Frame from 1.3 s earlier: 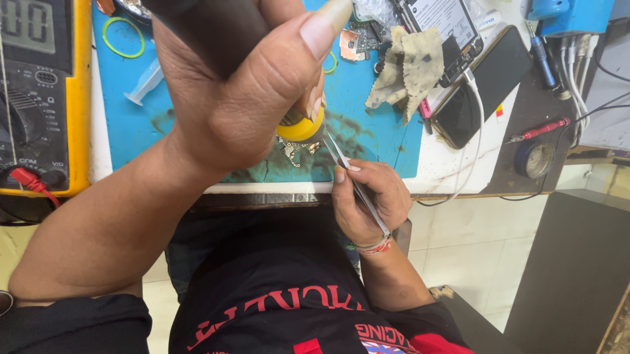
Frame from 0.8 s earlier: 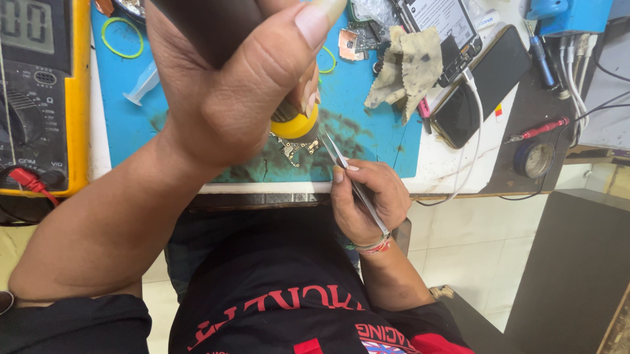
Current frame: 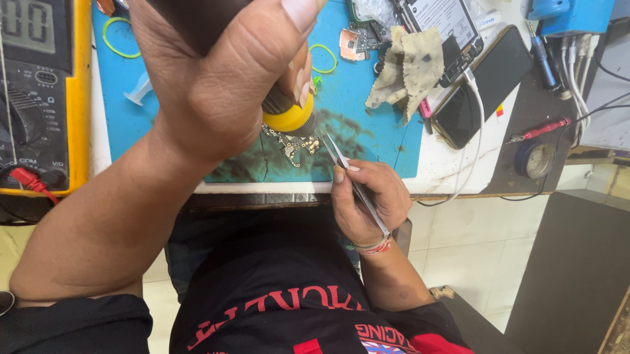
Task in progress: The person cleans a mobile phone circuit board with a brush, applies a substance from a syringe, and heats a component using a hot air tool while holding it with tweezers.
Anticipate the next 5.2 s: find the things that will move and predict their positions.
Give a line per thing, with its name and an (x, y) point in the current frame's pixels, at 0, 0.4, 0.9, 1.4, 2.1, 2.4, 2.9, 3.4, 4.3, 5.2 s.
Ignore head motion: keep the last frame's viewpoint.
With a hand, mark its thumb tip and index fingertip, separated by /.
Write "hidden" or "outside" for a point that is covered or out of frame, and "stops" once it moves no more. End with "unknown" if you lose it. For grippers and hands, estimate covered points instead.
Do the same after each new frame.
black hot air gun with yellow collar: (277, 102) (275, 99) (280, 103) (288, 112) (280, 107) (277, 104) (275, 104) (276, 104) (276, 106) (251, 95)
left hand: (292, 8)/(300, 57) (289, 3)/(290, 68) (296, 8)/(303, 62) (310, 22)/(300, 85) (297, 16)/(303, 66) (293, 12)/(296, 67) (291, 13)/(298, 62) (292, 11)/(295, 67) (284, 22)/(296, 62) (238, 9)/(258, 46)

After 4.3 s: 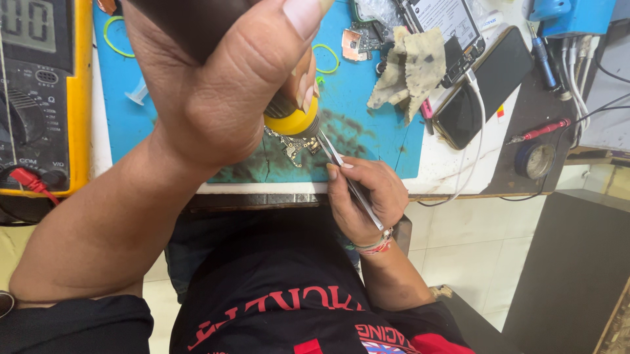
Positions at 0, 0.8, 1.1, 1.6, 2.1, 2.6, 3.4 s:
black hot air gun with yellow collar: (280, 106) (253, 95) (246, 93) (242, 97) (239, 102) (236, 105) (237, 108)
left hand: (289, 21)/(300, 61) (241, 8)/(261, 45) (214, 10)/(249, 39) (161, 9)/(244, 44) (209, 6)/(228, 50) (216, 19)/(222, 77) (222, 26)/(231, 67)

